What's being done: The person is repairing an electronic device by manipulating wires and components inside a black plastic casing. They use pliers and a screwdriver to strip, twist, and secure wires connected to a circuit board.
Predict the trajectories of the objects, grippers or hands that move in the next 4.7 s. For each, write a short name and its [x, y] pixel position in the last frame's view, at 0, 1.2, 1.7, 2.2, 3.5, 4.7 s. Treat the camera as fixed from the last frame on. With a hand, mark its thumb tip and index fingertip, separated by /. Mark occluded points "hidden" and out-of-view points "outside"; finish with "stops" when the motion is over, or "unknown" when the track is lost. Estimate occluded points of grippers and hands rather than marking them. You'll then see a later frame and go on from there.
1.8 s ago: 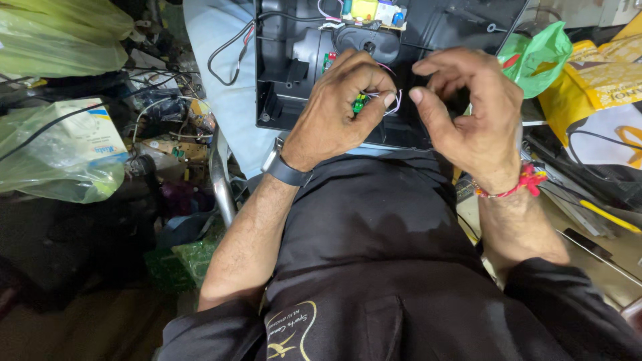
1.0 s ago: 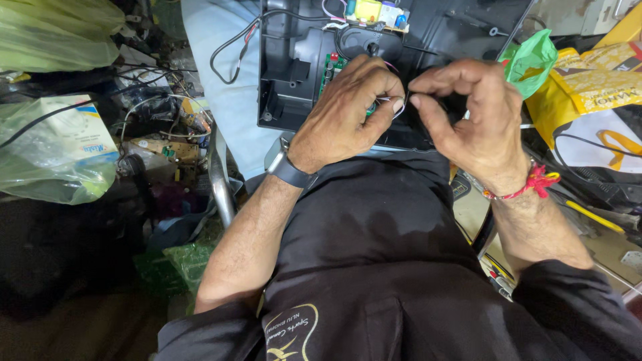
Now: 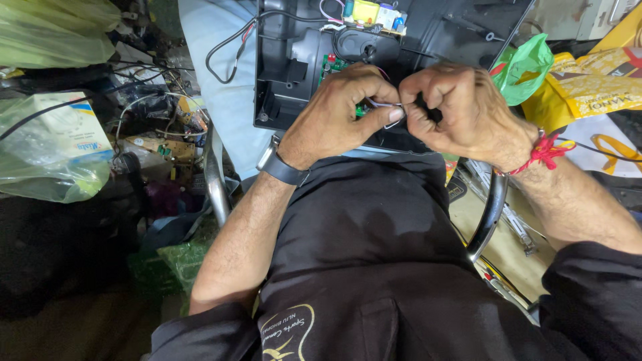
thin pink and white wires: [391, 106] [388, 108] [385, 109] [382, 106] [368, 100] [364, 93]
left hand: [400, 114]/[391, 103] [391, 108]/[393, 100] [387, 110]/[387, 104] [384, 109]/[385, 102] [368, 104]/[371, 99] [377, 101]/[372, 94]
right hand: [411, 108]/[439, 94] [406, 103]/[448, 80] [408, 106]/[427, 68] [407, 97]/[433, 97] unknown

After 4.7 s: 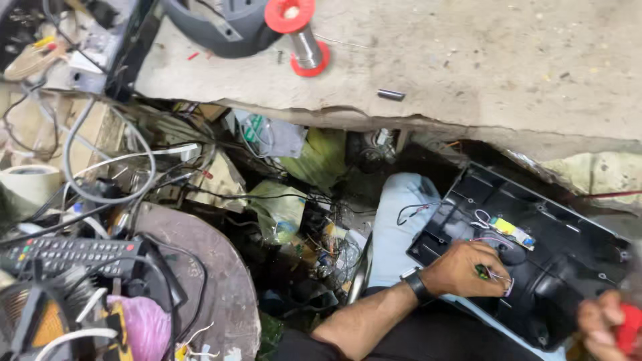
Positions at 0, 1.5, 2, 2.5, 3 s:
thin pink and white wires: [500, 279] [510, 285] [509, 285] [507, 285] [511, 295]
red-handled needle-nose pliers: [627, 326] [582, 323] [578, 318] [585, 327] [591, 351]
left hand: [509, 289]/[506, 283] [512, 290]/[512, 287] [511, 290]/[510, 288] [510, 290]/[509, 287] [511, 300]/[510, 296]
right hand: [593, 290]/[578, 266] [617, 343]/[603, 308] [609, 326]/[598, 300] outside/[605, 316] outside

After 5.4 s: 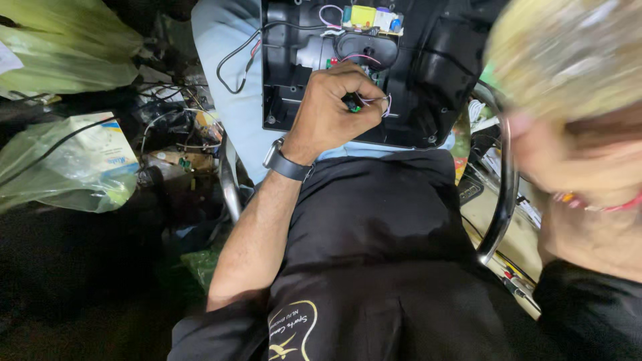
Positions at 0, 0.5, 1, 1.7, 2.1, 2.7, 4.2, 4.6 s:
round yellow flux tin: hidden [418, 118] [410, 120] [412, 120] [408, 121] outside hidden hidden

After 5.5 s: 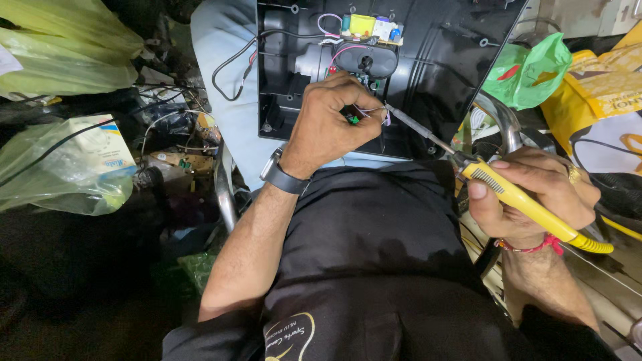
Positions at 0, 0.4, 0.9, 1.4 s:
yellow soldering iron: [487, 178] [484, 175] [558, 162] [507, 172]
right hand: [471, 173]/[503, 164] [472, 171]/[503, 162] [555, 175]/[571, 156] [494, 171]/[522, 161]

